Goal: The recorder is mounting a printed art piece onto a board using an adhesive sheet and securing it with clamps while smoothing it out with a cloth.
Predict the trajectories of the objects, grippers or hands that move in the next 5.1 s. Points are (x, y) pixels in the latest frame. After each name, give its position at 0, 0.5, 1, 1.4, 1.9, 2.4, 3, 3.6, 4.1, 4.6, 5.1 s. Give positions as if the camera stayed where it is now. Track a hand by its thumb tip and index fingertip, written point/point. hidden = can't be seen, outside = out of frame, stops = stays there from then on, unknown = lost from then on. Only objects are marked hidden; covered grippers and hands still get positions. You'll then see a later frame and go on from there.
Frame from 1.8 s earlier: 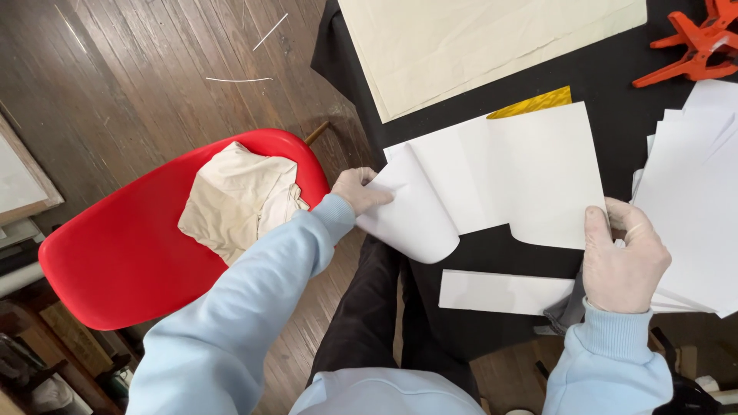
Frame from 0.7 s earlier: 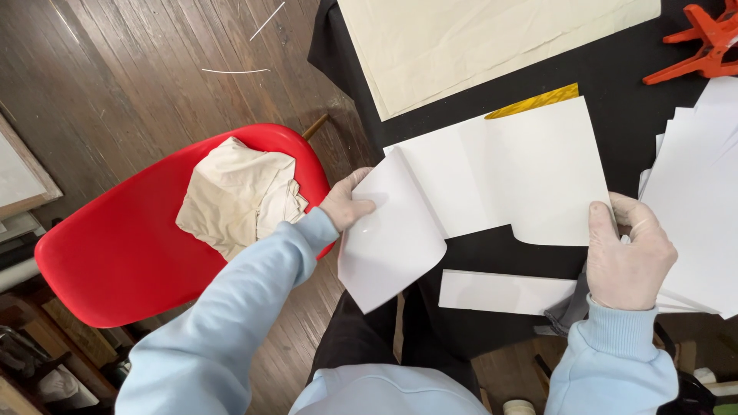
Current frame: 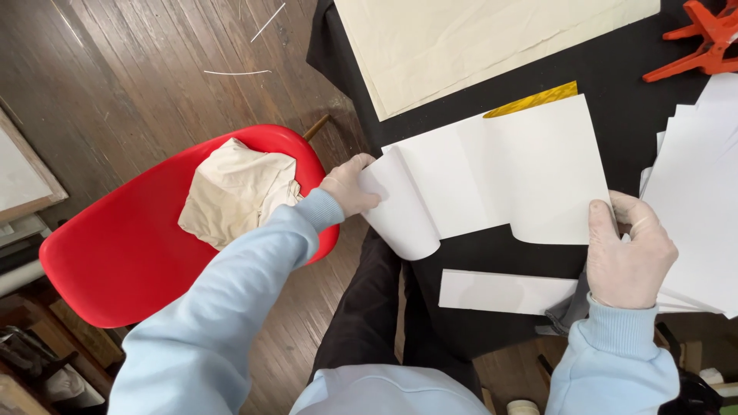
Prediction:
white glossy release paper sheet: (399, 207) (399, 211) (396, 207) (399, 214) (387, 225) (368, 250) (453, 311) (604, 174) (561, 146) (547, 148) (565, 154)
yellow art print with white back: (547, 168) (545, 166) (544, 165) (546, 164) (548, 161) (552, 157) (601, 134) (594, 90) (559, 244) (550, 209) (572, 203)
left hand: (378, 197)/(373, 166) (392, 185)/(379, 174) (384, 191)/(371, 171) (381, 201)/(374, 184) (366, 234)/(361, 216) (350, 281)/(349, 255) (395, 324)/(422, 268) (684, 120)/(680, 87) (595, 106)/(619, 57) (582, 99)/(606, 55) (599, 109)/(618, 46)
right hand: (597, 204)/(603, 196) (595, 202)/(602, 194) (596, 203)/(599, 198) (596, 202)/(600, 198) (599, 200)/(601, 196) (602, 198)/(605, 194) (572, 199)/(581, 189) (556, 229)/(569, 214) (547, 226)/(565, 223) (551, 231)/(580, 245) (574, 254)/(597, 245)

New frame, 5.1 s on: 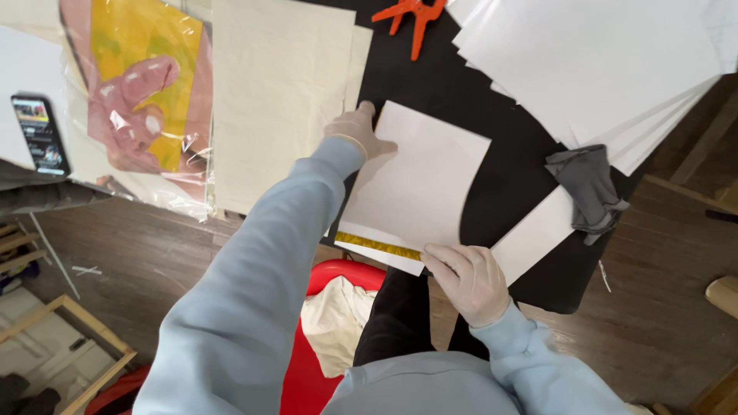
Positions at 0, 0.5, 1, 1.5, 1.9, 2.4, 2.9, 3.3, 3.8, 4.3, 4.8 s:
white glossy release paper sheet: (417, 179) (419, 178) (404, 177) (398, 182) (394, 177) (384, 175) stops
yellow art print with white back: (381, 246) (358, 235) (341, 240) (329, 243) (331, 236) (326, 232) (327, 233) (398, 263) (331, 217) (324, 234) (329, 235)
dark gray cloth: (587, 188) (587, 188) (587, 188) (574, 169) (537, 151) (456, 128) (451, 123) (415, 108) (466, 144) (462, 159) (420, 114)
left hand: (392, 148)/(366, 113) (372, 260)/(377, 251) (374, 241)/(387, 248) (360, 245)/(378, 248) (361, 239)/(378, 243) (356, 233)/(374, 238) (359, 237)/(377, 246) (367, 238)/(378, 251) (362, 241)/(377, 253) (364, 230)/(374, 232) (368, 232)/(378, 242)
right hand: (434, 261)/(426, 249) (430, 263)/(421, 255) (407, 271)/(394, 257) (556, 194)/(572, 165) (527, 156)/(520, 124) (445, 141)/(432, 115) (432, 123)/(415, 105) (417, 123)/(393, 97) (450, 125)/(428, 110) (445, 141)/(427, 122) (422, 124)/(398, 103)

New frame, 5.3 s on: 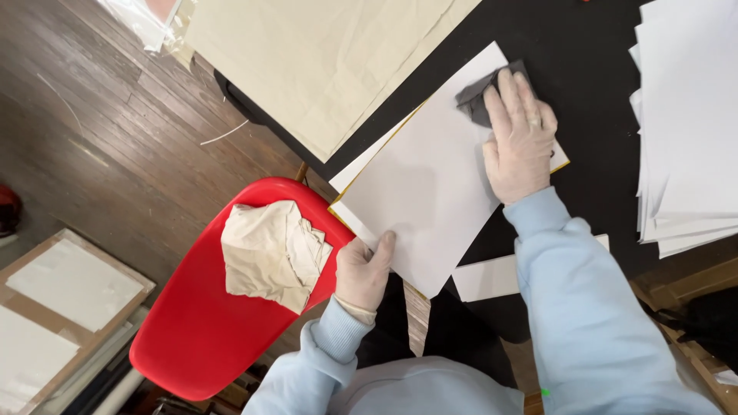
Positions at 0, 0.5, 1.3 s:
white glossy release paper sheet: (438, 175) (418, 177) (412, 176)
dark gray cloth: (487, 97) (438, 94) (442, 98)
left hand: (390, 236)/(392, 246) (378, 232)/(380, 231) (372, 217)/(365, 225)
right hand: (499, 136)/(491, 92) (459, 125)/(436, 91) (465, 129)/(447, 93)

